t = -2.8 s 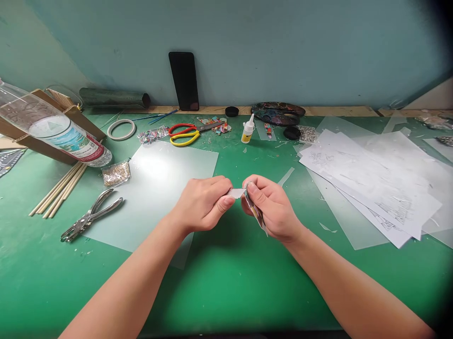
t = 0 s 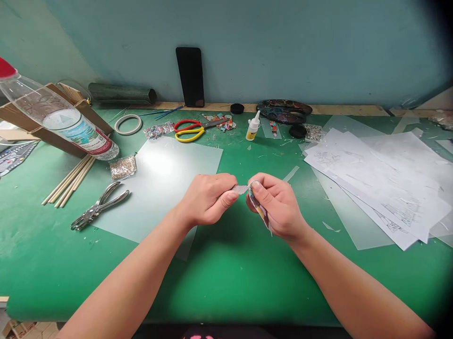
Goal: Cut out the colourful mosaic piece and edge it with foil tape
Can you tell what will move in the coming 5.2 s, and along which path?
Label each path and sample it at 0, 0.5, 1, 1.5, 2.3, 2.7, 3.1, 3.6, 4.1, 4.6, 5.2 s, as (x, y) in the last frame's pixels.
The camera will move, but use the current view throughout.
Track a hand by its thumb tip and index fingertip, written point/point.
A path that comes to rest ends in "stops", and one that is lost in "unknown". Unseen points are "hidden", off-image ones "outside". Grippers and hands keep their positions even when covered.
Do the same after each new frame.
utility knife with black and mint handle: (236, 190) (229, 177) (214, 184) (218, 187) (214, 172) (218, 178) (237, 189) (239, 193) (240, 192) (241, 191) (214, 174)
colourful mosaic piece on clear film: (260, 209) (243, 237) (249, 208) (255, 208) (252, 199) (251, 199) (262, 204) (263, 206) (264, 207) (265, 208) (254, 212)
left hand: (240, 193)/(227, 201) (231, 179)/(218, 192) (238, 185)/(234, 190) (235, 182)/(231, 190) (221, 169)/(219, 171) (237, 181)/(231, 184) (240, 194)/(243, 194) (242, 194)/(229, 205) (243, 194)/(228, 205) (243, 192)/(228, 206) (227, 177)/(223, 188)
right hand: (252, 181)/(249, 197) (231, 210)/(235, 223) (242, 185)/(243, 200) (242, 185)/(249, 202) (247, 177)/(248, 192) (245, 178)/(245, 191) (254, 178)/(252, 193) (255, 181)/(253, 197) (256, 182)/(253, 198) (258, 182)/(253, 198) (246, 187)/(249, 204)

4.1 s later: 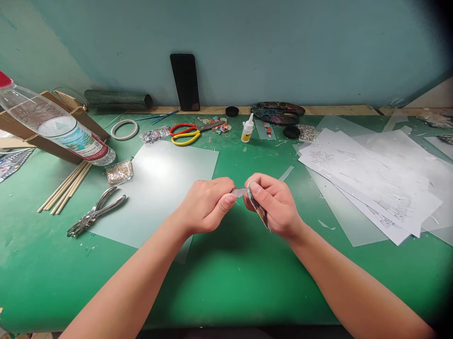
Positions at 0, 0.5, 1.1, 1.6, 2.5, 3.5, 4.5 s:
utility knife with black and mint handle: (235, 193) (236, 192) (208, 176) (206, 179) (215, 188) (175, 163) (249, 190)
colourful mosaic piece on clear film: (258, 207) (259, 208) (248, 212) (244, 201) (255, 183) (273, 178) (273, 180)
left hand: (237, 195)/(224, 206) (238, 193)/(224, 207) (221, 179)/(218, 189) (231, 180)/(224, 191) (241, 179)/(233, 191) (197, 159)/(196, 166) (247, 197)/(255, 172)
right hand: (250, 183)/(248, 199) (251, 183)/(248, 199) (239, 188)/(244, 204) (237, 189)/(242, 197) (241, 182)/(244, 199) (255, 180)/(265, 197) (257, 172)/(258, 200)

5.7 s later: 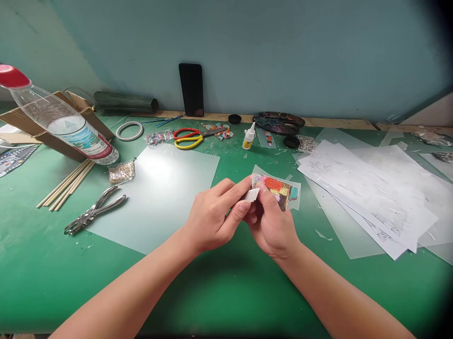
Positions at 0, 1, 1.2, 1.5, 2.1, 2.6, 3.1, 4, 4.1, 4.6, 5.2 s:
utility knife with black and mint handle: (250, 196) (246, 190) (248, 193) (247, 193) (247, 194) (244, 191) (211, 162) (219, 196) (219, 196) (216, 190) (218, 193)
left hand: (246, 204)/(254, 179) (241, 198)/(250, 174) (244, 200)/(251, 179) (244, 201)/(252, 177) (243, 201)/(253, 177) (241, 199)/(251, 172) (213, 168)/(226, 154) (238, 192)/(238, 202) (237, 193)/(237, 203) (239, 187)/(239, 196) (239, 190)/(237, 201)
right hand: (258, 180)/(257, 203) (255, 184)/(253, 208) (258, 183)/(253, 204) (256, 184)/(253, 208) (253, 186)/(257, 215) (250, 188)/(256, 216) (251, 189)/(257, 215) (243, 193)/(250, 197) (243, 191)/(251, 201) (248, 186)/(257, 205) (243, 191)/(255, 202)

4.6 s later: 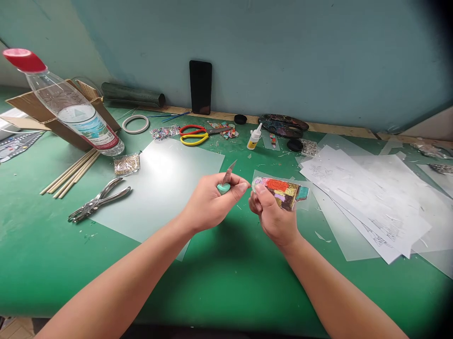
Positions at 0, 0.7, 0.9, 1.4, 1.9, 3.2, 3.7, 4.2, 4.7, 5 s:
utility knife with black and mint handle: (224, 186) (226, 189) (229, 192) (230, 191) (227, 190) (226, 189) (250, 198) (253, 199) stops
left hand: (247, 184)/(246, 193) (247, 187)/(244, 197) (246, 187)/(243, 197) (250, 187)/(249, 196) (249, 187)/(247, 196) (249, 186)/(244, 199) (258, 206)/(259, 178) (259, 207)/(262, 184) stops
right hand: (255, 184)/(262, 203) (251, 188)/(260, 200) (251, 188)/(259, 201) (257, 184)/(261, 206) (255, 185)/(260, 203) (252, 185)/(253, 199) (265, 181)/(266, 200) (267, 183)/(268, 205) stops

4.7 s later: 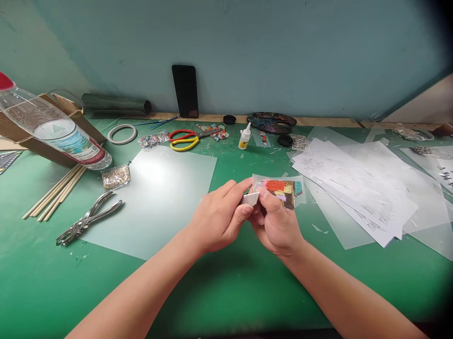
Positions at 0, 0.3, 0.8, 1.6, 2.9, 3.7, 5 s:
utility knife with black and mint handle: (248, 200) (248, 198) (248, 197) (241, 183) (246, 198) (245, 200) (216, 163)
left hand: (253, 207)/(256, 184) (252, 206)/(256, 183) (251, 202)/(252, 179) (244, 192)/(248, 174) (248, 208)/(257, 179) (247, 208)/(259, 180) (220, 166)/(232, 165)

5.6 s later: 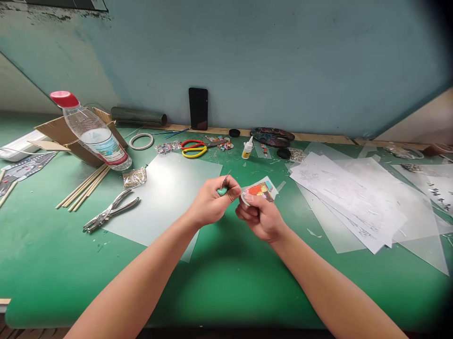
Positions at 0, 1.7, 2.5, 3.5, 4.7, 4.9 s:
utility knife with black and mint handle: (223, 188) (182, 166) (225, 190) (238, 205) (234, 197) (231, 193)
colourful mosaic piece on clear film: (259, 191) (272, 192) (279, 186) (271, 186) (267, 189) (261, 182)
left hand: (244, 187)/(234, 197) (198, 158)/(194, 164) (250, 170)/(238, 173) (253, 180)/(246, 186) (259, 182)/(245, 187) (253, 177)/(239, 181)
right hand: (244, 196)/(254, 208) (260, 208)/(267, 205) (262, 193)/(265, 194) (275, 180)/(266, 178) (246, 192)/(258, 178) (238, 196)/(246, 178)

